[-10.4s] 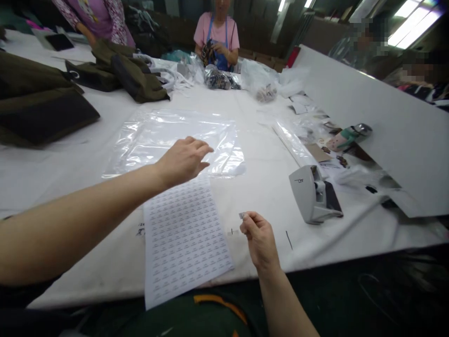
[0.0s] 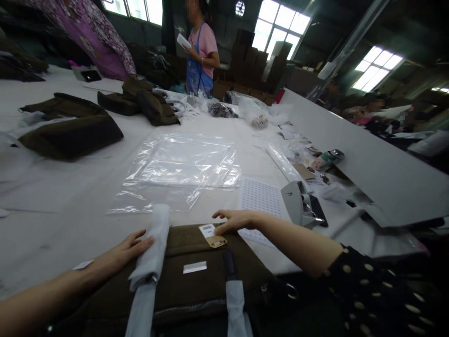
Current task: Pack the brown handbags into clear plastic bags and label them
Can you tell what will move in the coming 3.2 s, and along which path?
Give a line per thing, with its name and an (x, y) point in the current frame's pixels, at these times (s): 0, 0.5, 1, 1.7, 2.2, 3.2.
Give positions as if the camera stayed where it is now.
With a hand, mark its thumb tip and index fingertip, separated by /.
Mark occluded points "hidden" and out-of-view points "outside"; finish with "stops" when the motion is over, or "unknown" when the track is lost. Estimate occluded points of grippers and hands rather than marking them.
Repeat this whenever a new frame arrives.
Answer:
small white barcode sticker: (83, 265) (102, 229) (102, 280) (135, 239) (121, 229) (127, 189)
brown handbag with wrapped handles: (189, 276) (178, 218) (178, 213) (177, 183) (171, 159) (171, 159)
clear plastic bag: (181, 170) (181, 170) (181, 170) (181, 170) (187, 166) (190, 165)
left hand: (150, 233)/(148, 226) (156, 213)/(142, 184) (156, 232)/(149, 207) (176, 224)/(181, 199) (143, 213)/(151, 199) (156, 187)/(146, 183)
right hand: (215, 234)/(213, 220) (211, 199)/(211, 179) (207, 216)/(206, 197) (203, 222)/(200, 199) (190, 188)/(180, 191) (220, 188)/(218, 192)

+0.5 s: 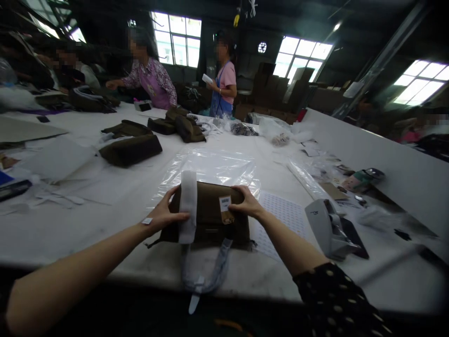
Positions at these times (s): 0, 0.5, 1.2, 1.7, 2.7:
small white barcode sticker: (147, 221) (144, 262) (167, 233) (154, 227) (163, 193)
brown handbag with wrapped handles: (208, 215) (209, 211) (206, 188) (206, 169) (206, 169)
left hand: (186, 213)/(176, 189) (183, 231)/(180, 209) (200, 227)/(205, 205) (172, 215)/(179, 203) (184, 193)/(177, 189)
right hand: (231, 208)/(232, 189) (227, 224)/(227, 206) (222, 230)/(221, 207) (212, 197)/(203, 199) (239, 200)/(238, 203)

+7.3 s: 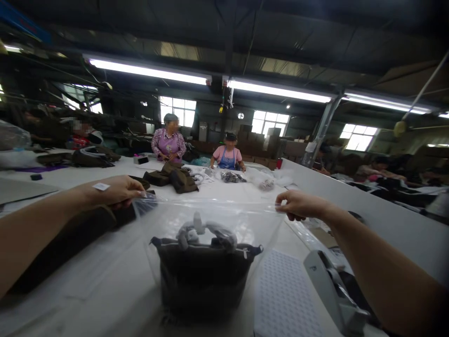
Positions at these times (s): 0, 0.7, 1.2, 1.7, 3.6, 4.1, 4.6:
small white barcode sticker: (101, 186) (86, 217) (93, 214) (78, 207) hidden hidden (88, 318)
brown handbag with wrapped handles: (203, 276) (204, 286) (197, 280) (196, 272) (207, 274) (206, 228) (200, 264)
clear plastic bag: (207, 257) (208, 268) (199, 261) (195, 253) (215, 252) (208, 233) (201, 275)
left hand: (148, 192)/(145, 196) (153, 205)/(148, 208) (153, 205)/(152, 206) (140, 212)/(144, 205) (154, 211)/(159, 215) (149, 210)/(152, 214) (140, 307)/(139, 320)
right hand: (277, 208)/(279, 211) (285, 224)/(287, 224) (198, 250)/(204, 233) (210, 242)/(204, 227) unknown

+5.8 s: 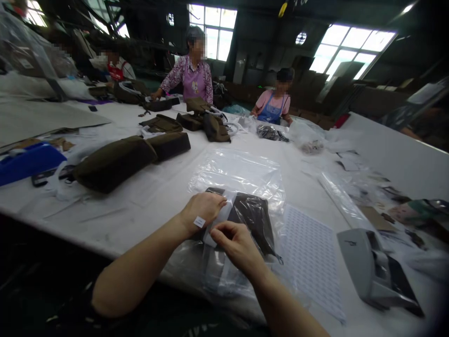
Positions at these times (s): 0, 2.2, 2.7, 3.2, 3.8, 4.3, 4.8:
brown handbag with wrapped handles: (242, 225) (242, 225) (242, 225) (233, 207) (241, 221) (236, 224) (222, 221)
clear plastic bag: (235, 239) (235, 239) (235, 239) (235, 197) (246, 209) (240, 216) (227, 207)

